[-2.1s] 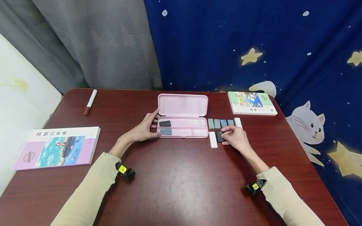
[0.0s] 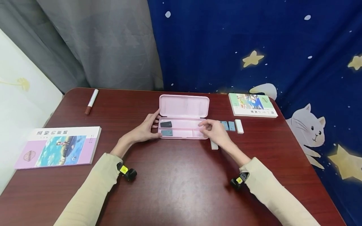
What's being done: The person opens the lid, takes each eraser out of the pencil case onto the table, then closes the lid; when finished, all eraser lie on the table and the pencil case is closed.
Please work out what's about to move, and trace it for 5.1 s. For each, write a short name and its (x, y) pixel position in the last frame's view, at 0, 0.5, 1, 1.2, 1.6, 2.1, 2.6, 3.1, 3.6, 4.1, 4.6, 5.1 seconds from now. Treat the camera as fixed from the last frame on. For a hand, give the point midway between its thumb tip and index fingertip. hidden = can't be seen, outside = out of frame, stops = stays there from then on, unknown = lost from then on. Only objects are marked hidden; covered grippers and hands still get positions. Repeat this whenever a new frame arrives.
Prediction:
blue eraser: (167, 133) (167, 133) (166, 133) (165, 133) (165, 133) (165, 133) (171, 130) (178, 129) (185, 133) (186, 134) (199, 130) (212, 131)
right hand: (196, 128) (169, 131) (162, 131) (162, 132) (162, 132) (160, 131) (166, 126) (174, 125) (181, 129) (183, 129) (197, 126) (210, 128)

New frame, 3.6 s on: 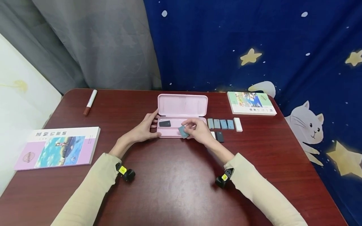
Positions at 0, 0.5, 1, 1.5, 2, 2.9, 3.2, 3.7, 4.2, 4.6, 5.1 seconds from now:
blue eraser: (184, 132) (185, 133) (198, 129) (210, 130) (229, 134) (228, 136) stops
right hand: (179, 128) (181, 128) (195, 125) (208, 126) (227, 130) (227, 132) (227, 132) (227, 133) (227, 131) (213, 123) (179, 120)

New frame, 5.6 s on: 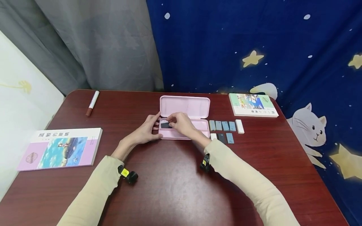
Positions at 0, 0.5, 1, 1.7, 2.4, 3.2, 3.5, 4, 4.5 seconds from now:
dark gray eraser: (166, 125) (165, 125) (165, 125) (172, 123) (185, 121) (206, 125) (222, 130) (237, 132) (239, 139)
right hand: (165, 122) (161, 124) (162, 123) (168, 120) (182, 118) (205, 122) (221, 126) (237, 130) (239, 136)

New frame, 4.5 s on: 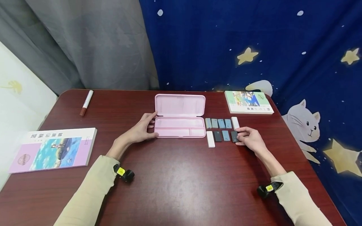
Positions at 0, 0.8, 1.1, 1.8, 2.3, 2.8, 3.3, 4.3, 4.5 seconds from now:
pink pencil case: (180, 117) (180, 117) (180, 117) (180, 117) (181, 117) (181, 118) (181, 125) stops
left hand: (154, 123) (154, 123) (151, 119) (152, 116) (153, 116) (152, 116) (152, 119) (165, 126) (168, 131)
right hand: (235, 134) (235, 131) (221, 120) (202, 114) (201, 115) (201, 115) (202, 115) (195, 123) (195, 123)

